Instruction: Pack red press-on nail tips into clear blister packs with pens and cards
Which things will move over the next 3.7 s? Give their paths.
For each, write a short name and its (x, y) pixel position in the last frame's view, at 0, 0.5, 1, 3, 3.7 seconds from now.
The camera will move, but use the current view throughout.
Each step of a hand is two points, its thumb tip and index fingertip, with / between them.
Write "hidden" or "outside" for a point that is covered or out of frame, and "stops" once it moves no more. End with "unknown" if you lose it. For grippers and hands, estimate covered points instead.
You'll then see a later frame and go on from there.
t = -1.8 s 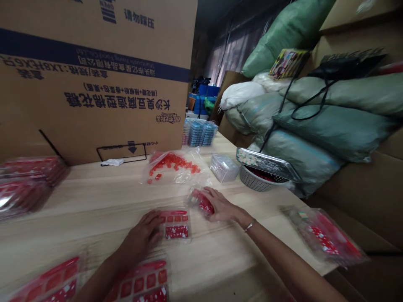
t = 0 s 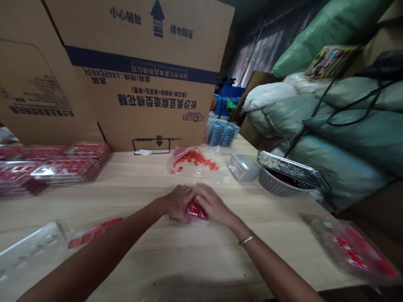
clear plastic nail tray: (30, 254) (30, 254) (30, 254) outside hidden
blister pack with red nail tips: (96, 233) (99, 243) (107, 275) (13, 213) outside
left hand: (188, 221)/(196, 199) (108, 244)/(101, 235) unknown
right hand: (198, 196)/(194, 184) (164, 225)/(161, 204) (119, 292)/(109, 248) outside outside

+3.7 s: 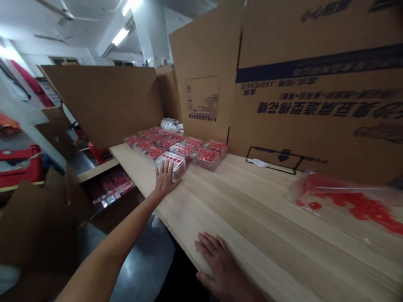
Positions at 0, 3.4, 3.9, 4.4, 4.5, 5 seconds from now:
clear plastic nail tray: hidden hidden hidden (138, 213) (163, 204) (212, 220)
left hand: (180, 180)/(173, 165) (161, 234)/(159, 231) unknown

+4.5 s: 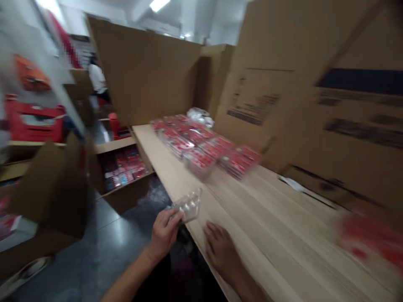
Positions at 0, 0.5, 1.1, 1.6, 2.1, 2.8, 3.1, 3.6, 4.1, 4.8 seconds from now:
clear plastic nail tray: (187, 206) (237, 234) (234, 223) (235, 221) (232, 220) (236, 222) (229, 225) (229, 222) (232, 225) (261, 267)
left hand: (173, 224)/(180, 216) (238, 262)/(243, 262) (236, 257)/(236, 244) (238, 259)/(237, 249) (241, 264)/(239, 252) (236, 258)/(236, 248) (232, 260)/(232, 246) (233, 261)/(232, 249) (234, 265)/(233, 258) unknown
right hand: (210, 248)/(200, 235) outside unknown

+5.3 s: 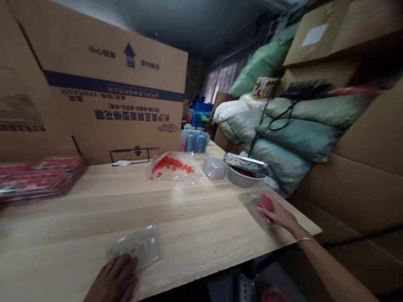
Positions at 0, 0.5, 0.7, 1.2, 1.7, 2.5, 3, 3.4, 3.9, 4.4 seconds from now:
clear plastic nail tray: (134, 249) (77, 252) (70, 257) (75, 250) stops
blister pack with pen and card: (263, 206) (164, 215) (160, 217) (176, 216) (212, 231) (220, 222) (217, 215) stops
left hand: (134, 281)/(141, 265) (82, 272)/(81, 262) (115, 257)/(117, 239) (138, 232)/(140, 219) (186, 248)/(189, 255) (197, 234)/(200, 240) (179, 256)/(180, 258) (180, 256)/(180, 264) (179, 252)/(178, 262) (181, 252)/(177, 260)
right hand: (251, 207)/(253, 194) (162, 228)/(163, 197) (161, 237)/(157, 203) (182, 235)/(174, 202) (211, 247)/(205, 229) (208, 236)/(205, 239) (207, 236)/(207, 242) (207, 236)/(208, 242) (206, 241)/(202, 239) (201, 241)/(198, 243)

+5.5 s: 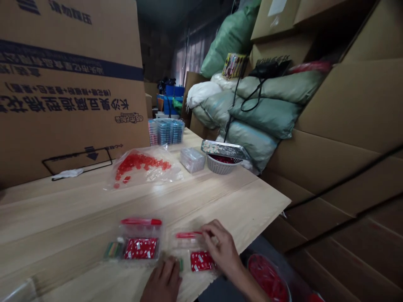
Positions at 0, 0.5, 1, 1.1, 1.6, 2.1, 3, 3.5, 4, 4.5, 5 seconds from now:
blister pack with pen and card: (194, 252) (194, 252) (194, 252) (194, 252) (194, 252) (181, 242) (190, 253) hidden hidden hidden hidden
small green packet: hidden hidden (213, 151) (207, 175) (217, 219) (213, 220) (213, 220) (213, 220) (213, 220) (213, 220) hidden
right hand: (205, 233)/(197, 233) (216, 145)/(218, 144) (211, 155)/(210, 156) (204, 177)/(204, 177) (209, 218)/(206, 219) (181, 272)/(181, 275) (211, 261)/(193, 219) outside/(191, 219) unknown

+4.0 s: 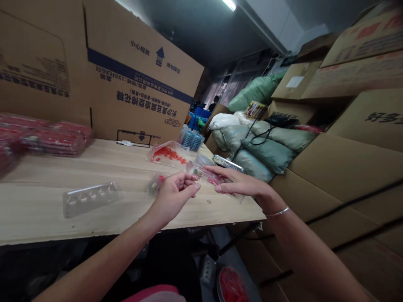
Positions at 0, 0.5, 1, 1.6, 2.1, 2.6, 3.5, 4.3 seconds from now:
clear plastic nail tray: (91, 199) (91, 199) (91, 199) (91, 199) (91, 199) (102, 200) (112, 191) (112, 191)
blister pack with pen and card: (207, 174) (204, 180) (201, 191) (208, 196) (208, 192) stops
blister pack with pen and card: (157, 185) (157, 185) (157, 185) (157, 185) (157, 185) (157, 185) (166, 185) (210, 179)
small green packet: (209, 201) (209, 201) hidden hidden (210, 195) (233, 157) hidden hidden
left hand: (202, 185)/(198, 182) (198, 197)/(194, 191) (183, 204)/(177, 194) (165, 207)/(163, 206) unknown
right hand: (213, 190)/(202, 167) (213, 200)/(196, 170) (207, 206)/(180, 165) (205, 211)/(200, 186) (210, 198)/(208, 198) (229, 156)/(230, 159) (167, 199)/(166, 174) (202, 189)/(203, 179)

